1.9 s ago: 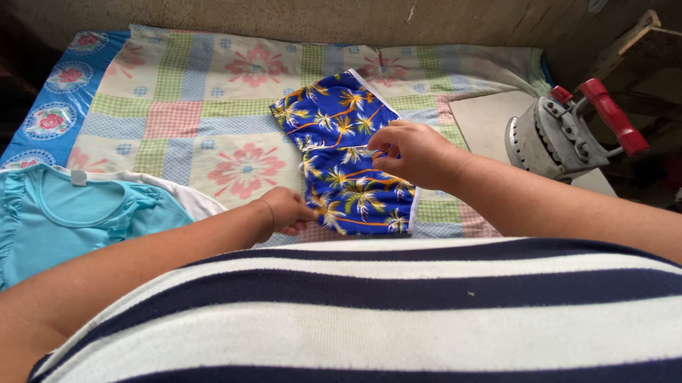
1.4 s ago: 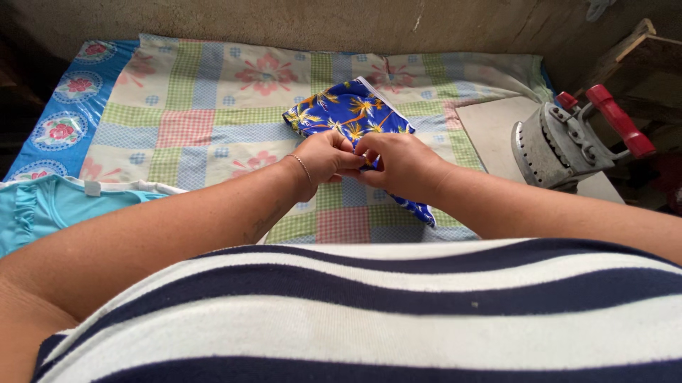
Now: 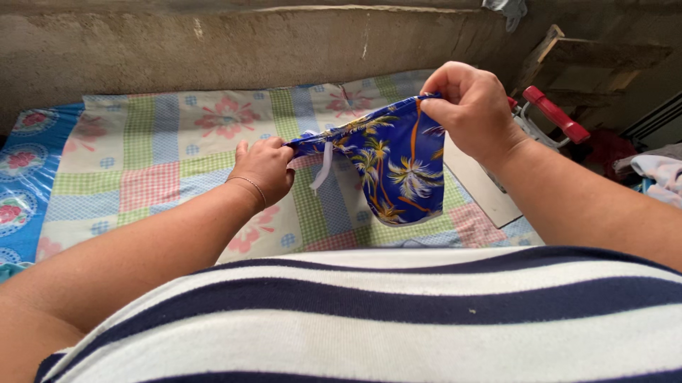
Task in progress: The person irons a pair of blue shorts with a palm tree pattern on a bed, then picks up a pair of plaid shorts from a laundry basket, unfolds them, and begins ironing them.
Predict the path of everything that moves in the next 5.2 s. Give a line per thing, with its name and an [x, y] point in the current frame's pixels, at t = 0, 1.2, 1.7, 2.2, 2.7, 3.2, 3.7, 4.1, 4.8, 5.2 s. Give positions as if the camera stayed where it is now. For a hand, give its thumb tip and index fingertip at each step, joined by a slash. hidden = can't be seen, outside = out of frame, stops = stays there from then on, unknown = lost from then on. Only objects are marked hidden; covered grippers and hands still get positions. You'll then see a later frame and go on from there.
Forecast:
blue palm-print shorts: [384, 154] [384, 158] [385, 184] [355, 231] [276, 271] [177, 293] [125, 299] [121, 298] [154, 282] [166, 280]
left hand: [287, 173]/[287, 164] [293, 130]/[291, 122] [298, 182]/[289, 175] [244, 307]/[235, 286] outside outside outside outside outside outside
right hand: [424, 102]/[424, 100] [508, 128]/[511, 122] [540, 185]/[546, 180] [524, 274]/[524, 267] [388, 321]/[387, 317] [209, 336]/[206, 332] [115, 313]/[112, 310] [98, 295]/[97, 290] [136, 271]/[125, 271] [149, 269]/[147, 265]

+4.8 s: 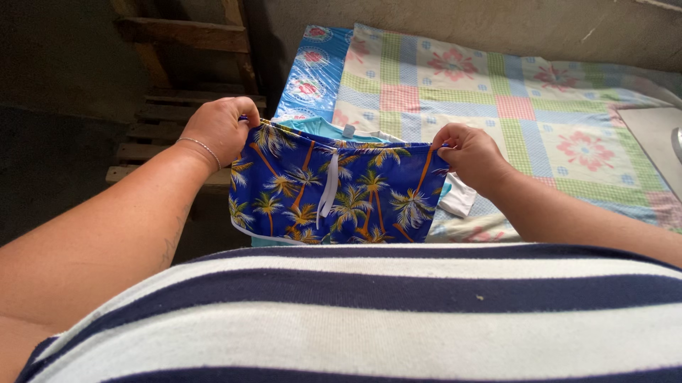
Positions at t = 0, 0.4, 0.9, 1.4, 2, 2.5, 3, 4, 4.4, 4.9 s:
blue palm-print shorts: [335, 191] [339, 194] [328, 190] [326, 192] [344, 201] [344, 201] [344, 201] hidden hidden hidden
left hand: [248, 121]/[256, 123] [257, 121]/[270, 129] [279, 126]/[287, 122] [289, 139]/[289, 120] [314, 144]/[308, 107] [376, 158]/[369, 120] [452, 173]/[453, 132] outside outside outside
right hand: [439, 153]/[433, 150] [437, 157]/[433, 154] [421, 157]/[415, 146] [419, 163]/[415, 143] [443, 174]/[441, 140] [508, 210]/[511, 176] [585, 249]/[592, 212] outside outside outside

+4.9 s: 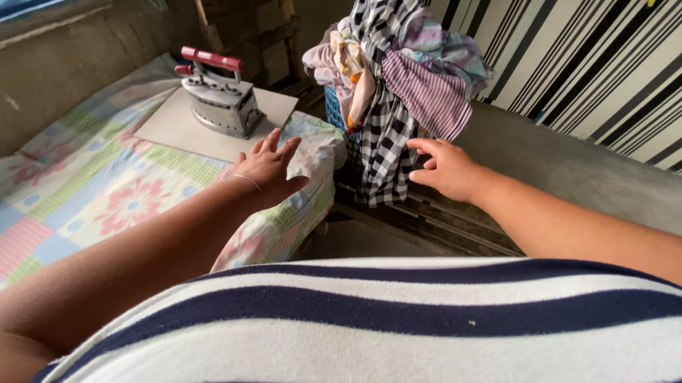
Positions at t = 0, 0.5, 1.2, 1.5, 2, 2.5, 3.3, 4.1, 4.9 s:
purple and teal plaid shorts: [450, 55] [450, 55] [450, 55] [450, 55] [511, 2] outside outside outside [303, 30]
left hand: [306, 183]/[297, 138] [331, 123]/[328, 82] [359, 90]/[354, 53] [387, 68]/[384, 29] [435, 52]/[444, 16] [444, 61]/[448, 17] [446, 61]/[448, 21] [397, 7]/[413, 18] [274, 11]/[286, 12]
right hand: [412, 178]/[409, 143] [411, 126]/[411, 96] [429, 81]/[428, 58] [459, 54]/[462, 32] [475, 52]/[474, 40] [491, 43]/[504, 33] outside [440, 3]/outside [325, 36]/[321, 19]

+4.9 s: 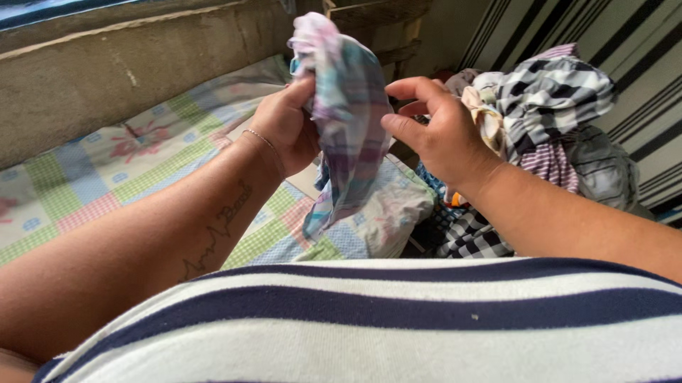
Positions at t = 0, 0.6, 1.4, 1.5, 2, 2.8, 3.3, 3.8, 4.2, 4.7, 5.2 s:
purple and teal plaid shorts: [346, 122] [340, 119] [246, 175] [235, 188] [199, 219] [53, 247] outside outside outside outside outside
left hand: [320, 73]/[341, 73] [270, 63]/[302, 63] [52, 167]/[145, 131] [37, 180]/[121, 143] outside/[54, 203] outside outside [16, 319]/[32, 294] [10, 366]/[47, 340] outside/[27, 323] outside
right hand: [385, 123]/[387, 94] [398, 85]/[370, 80] [318, 106]/[281, 113] [309, 124]/[265, 116] [233, 140]/[203, 124] [38, 168]/[19, 182] outside outside outside outside outside

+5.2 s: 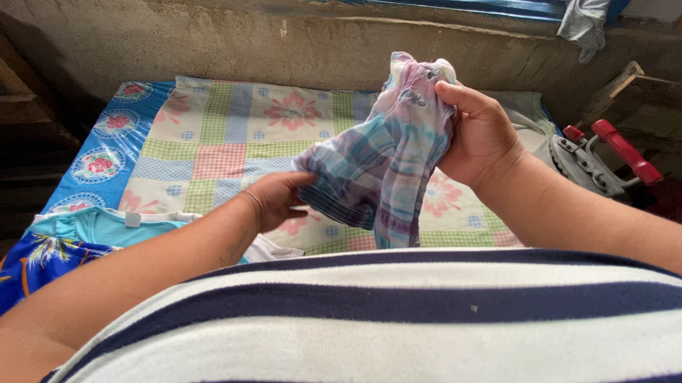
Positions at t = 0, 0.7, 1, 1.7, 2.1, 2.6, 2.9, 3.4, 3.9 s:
purple and teal plaid shorts: [386, 157] [364, 126] [362, 128] [373, 138] [382, 139] [369, 136] [366, 136] [403, 150] [413, 165]
left hand: [316, 174]/[324, 185] [288, 87]/[297, 66] [281, 80]/[295, 71] [352, 51]/[373, 73] [338, 107]/[343, 89] [290, 90]/[293, 80] [277, 81]/[282, 72] [288, 97]/[278, 76] [356, 148]/[359, 131]
right hand: [439, 86]/[417, 81] [471, 98]/[455, 83] [468, 96]/[450, 93] [399, 161]/[381, 147] [438, 138]/[435, 126] [449, 154]/[422, 143] [457, 158]/[440, 162] [482, 132]/[495, 137] [484, 118]/[482, 123]

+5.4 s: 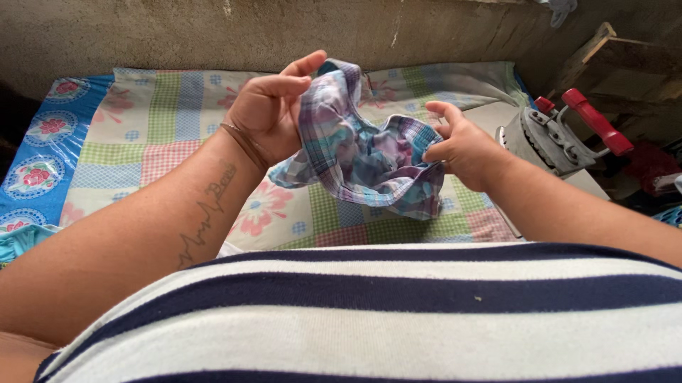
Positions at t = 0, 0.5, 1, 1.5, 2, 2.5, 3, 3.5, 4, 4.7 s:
purple and teal plaid shorts: [362, 154] [365, 160] [360, 158] [360, 164] [374, 144] [373, 120] [350, 102] [349, 144] [355, 148] [354, 153]
left hand: [306, 84]/[322, 54] [354, 78]/[393, 43] [358, 148]/[358, 123] [323, 115]/[352, 126] [332, 133]/[359, 134] [320, 107]/[354, 107] [246, 78]/[283, 83] [279, 109]/[271, 100] [310, 167]/[290, 150] [267, 151]/[266, 119]
right hand: [426, 157]/[428, 106] [377, 165]/[382, 122] [400, 111]/[376, 120] [396, 155]/[388, 131] [416, 102]/[378, 113] [409, 118]/[379, 130] [452, 114]/[430, 107] [441, 133]/[449, 142] [447, 125]/[443, 114] [451, 131]/[438, 133]

